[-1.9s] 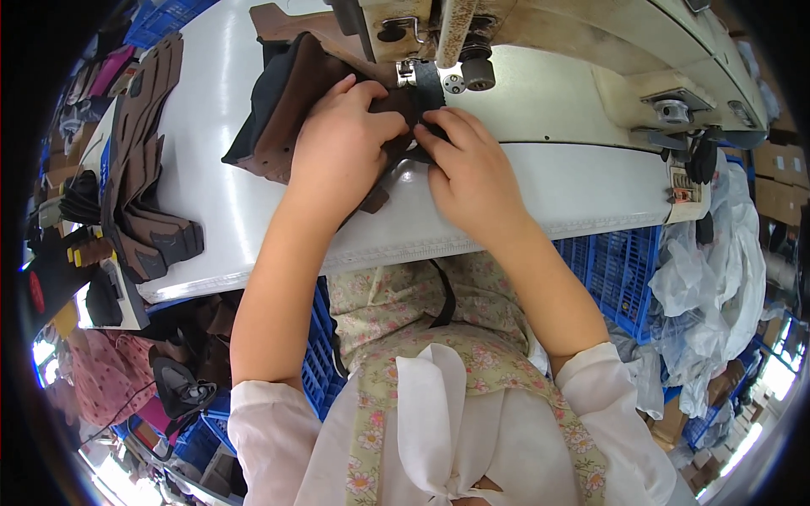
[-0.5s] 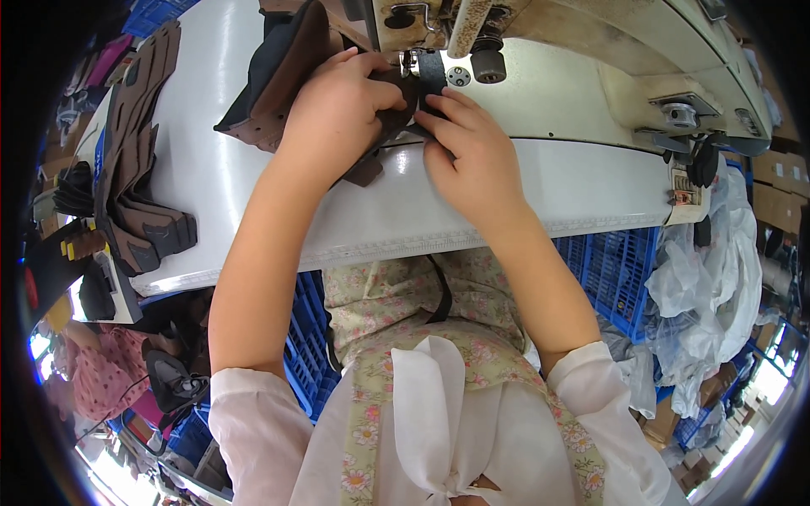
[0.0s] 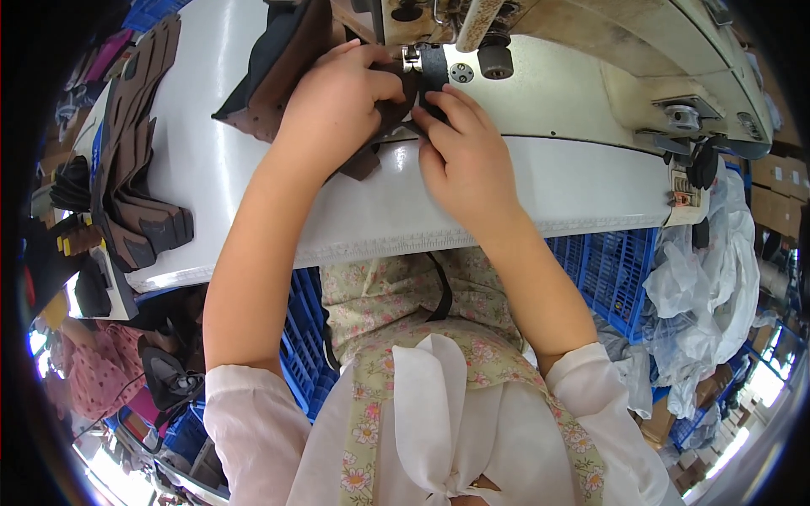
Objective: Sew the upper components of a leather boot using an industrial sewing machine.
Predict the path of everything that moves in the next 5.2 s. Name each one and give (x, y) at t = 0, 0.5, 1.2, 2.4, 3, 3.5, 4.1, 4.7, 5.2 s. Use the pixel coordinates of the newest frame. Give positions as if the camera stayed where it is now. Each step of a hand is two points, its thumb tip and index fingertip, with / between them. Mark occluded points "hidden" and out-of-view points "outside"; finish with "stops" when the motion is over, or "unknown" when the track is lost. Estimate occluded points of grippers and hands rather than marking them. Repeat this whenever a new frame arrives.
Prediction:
brown leather boot upper with black lining and trim: (299, 63) (297, 57) (295, 52) (305, 33) (304, 25) (311, 25) (308, 29) (305, 32) (299, 36)
left hand: (365, 99)/(391, 95) (367, 90)/(390, 82) (363, 83)/(385, 81) (354, 87)/(384, 74) (342, 90)/(376, 76) (348, 91)/(375, 81) (347, 89)/(376, 77) stops
right hand: (427, 141)/(420, 114) (422, 132)/(415, 105) (417, 133)/(409, 109) (415, 124)/(416, 102) (406, 141)/(407, 126) (403, 144)/(406, 124) (403, 134)/(407, 120) (408, 127)/(409, 112) (415, 118)/(416, 104)

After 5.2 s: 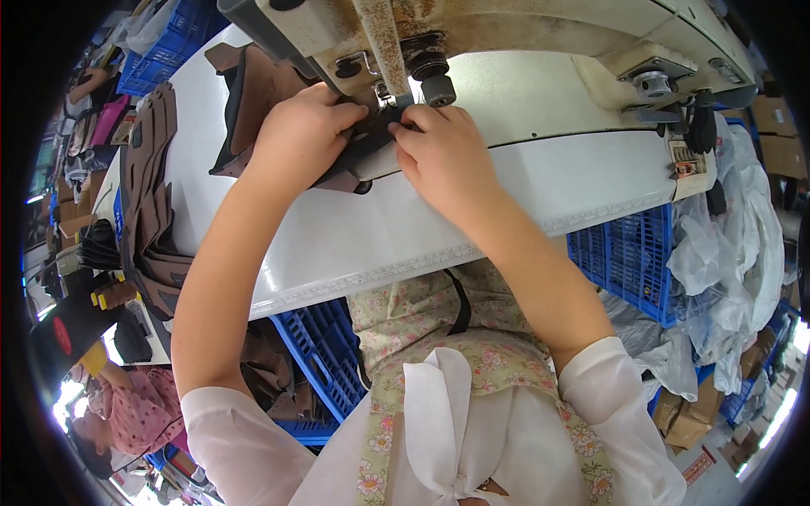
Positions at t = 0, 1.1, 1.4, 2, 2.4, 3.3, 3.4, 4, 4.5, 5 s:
left hand: (337, 130)/(360, 111) (333, 133)/(363, 114) (337, 130)/(361, 115) (340, 135)/(357, 120) (343, 134)/(355, 125) (354, 188)/(318, 122) (345, 189)/(328, 121) (325, 187)/(306, 120) (285, 191)/(302, 123) (292, 180)/(314, 148)
right hand: (402, 148)/(401, 134) (402, 153)/(397, 128) (395, 157)/(396, 128) (397, 160)/(383, 141) (394, 158)/(387, 135) (384, 154)/(385, 134) (383, 153)/(384, 134) (381, 153)/(382, 134) (381, 155)/(380, 135) (389, 161)/(384, 137)

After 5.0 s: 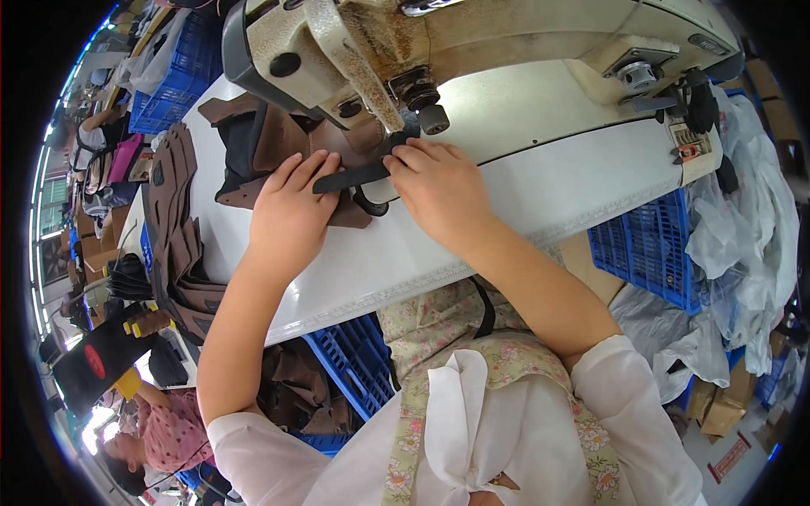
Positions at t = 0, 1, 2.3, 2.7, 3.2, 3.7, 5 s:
brown leather boot upper with black lining and trim: (291, 139) (294, 149) (293, 170) (302, 174) (306, 174) (307, 173) (306, 183)
left hand: (313, 208)/(330, 177) (327, 214)/(338, 187) (366, 214)/(359, 202) (371, 217)/(367, 199) (372, 224)/(365, 198) (358, 234)/(361, 209) (387, 217)/(377, 199)
right hand: (402, 182)/(394, 160) (410, 180)/(401, 158) (417, 172)/(405, 150) (420, 171)/(401, 153) (412, 175)/(403, 158) (407, 183)/(401, 166) (421, 169)/(405, 145)

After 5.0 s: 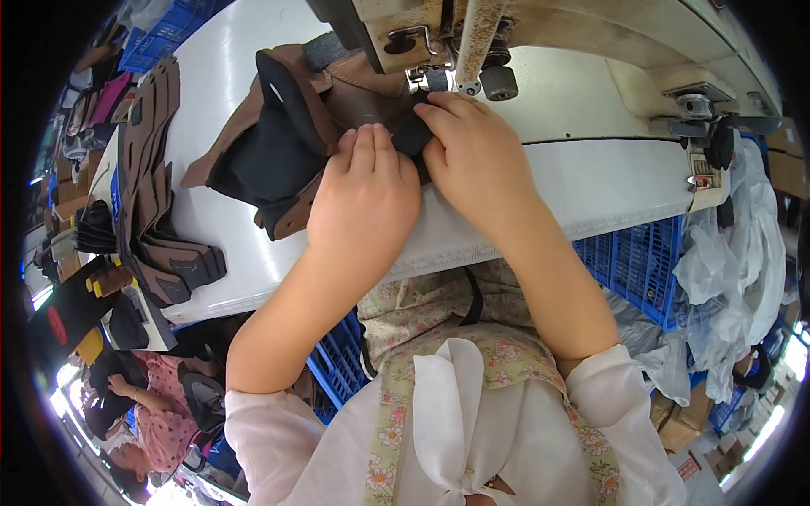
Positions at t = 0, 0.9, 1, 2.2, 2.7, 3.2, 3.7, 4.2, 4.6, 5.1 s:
brown leather boot upper with black lining and trim: (304, 133) (316, 123) (316, 120) (320, 134) (319, 134) (319, 122) (323, 113) (324, 111) (328, 108) (326, 114)
left hand: (392, 185)/(383, 163) (379, 178)/(391, 137) (376, 181)/(393, 137) (411, 173)/(410, 135) (413, 172)/(407, 137) (397, 181)/(402, 141) (392, 181)/(408, 140) (395, 182)/(408, 141) (397, 174)/(414, 131) (394, 176)/(410, 135)
right hand: (439, 138)/(426, 109) (452, 132)/(432, 126) (460, 133)/(432, 125) (459, 121)/(443, 114) (454, 136)/(441, 122) (458, 138)/(437, 120) (455, 144)/(437, 126) (454, 152)/(438, 124) (463, 137)/(438, 115) (465, 137)/(441, 123)

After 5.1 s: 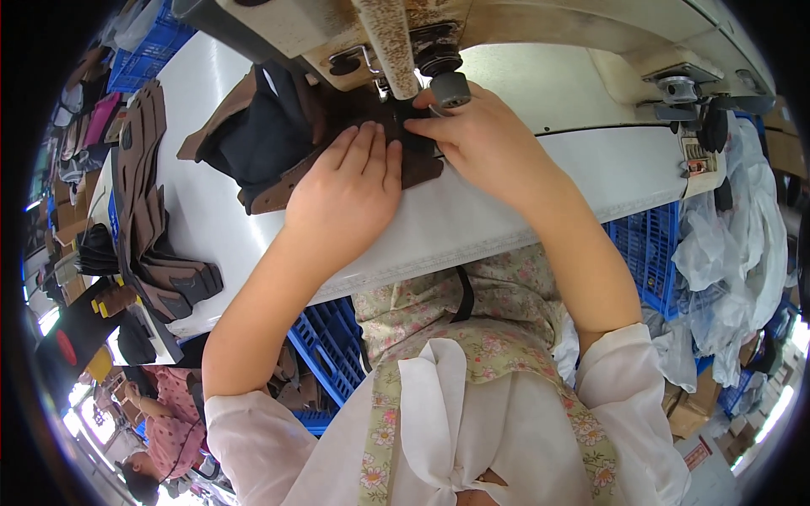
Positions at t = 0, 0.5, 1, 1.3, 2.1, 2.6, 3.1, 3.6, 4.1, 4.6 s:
brown leather boot upper with black lining and trim: (301, 129) (302, 129) (302, 125) (301, 119) (299, 116) (296, 121) (298, 118) (301, 119) (303, 115) (294, 113)
left hand: (373, 184)/(386, 142) (374, 187)/(386, 142) (378, 181)/(387, 136) (378, 170)/(391, 125) (368, 165)/(369, 122) (370, 163)/(370, 124) (368, 166)/(375, 122) (375, 161)/(377, 126) (380, 154)/(380, 122) (373, 148)/(371, 115)
right hand: (441, 139)/(416, 127) (441, 145)/(415, 128) (444, 144)/(417, 122) (445, 130)/(419, 111) (443, 124)/(418, 112) (443, 126)/(412, 113) (447, 126)/(417, 117) (452, 123)/(414, 113) (451, 114)/(416, 102) (448, 110)/(413, 97)

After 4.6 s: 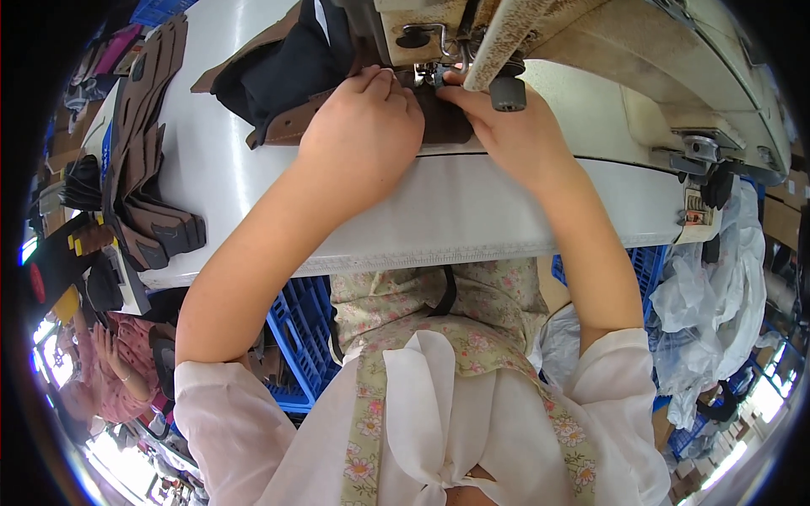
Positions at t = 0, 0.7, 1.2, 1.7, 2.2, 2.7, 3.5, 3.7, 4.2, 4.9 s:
brown leather boot upper with black lining and trim: (323, 76) (321, 79) (322, 76) (325, 79) (322, 77) (320, 70) (324, 68) (322, 63) (325, 59) (312, 64)
left hand: (394, 129)/(400, 97) (384, 135)/(411, 98) (388, 135)/(406, 101) (390, 134)/(407, 99) (397, 132)/(407, 106) (398, 124)/(409, 99) (399, 134)/(409, 108) (397, 127)/(407, 104) (373, 127)/(395, 97) (353, 114)/(388, 96)
right hand: (476, 110)/(445, 89) (467, 108)/(442, 92) (471, 109)/(451, 98) (469, 111)/(456, 104) (469, 108)/(449, 96) (461, 99)/(442, 86) (466, 100)/(457, 95) (455, 94)/(439, 86) (458, 93)/(452, 88) (461, 97)/(449, 94)

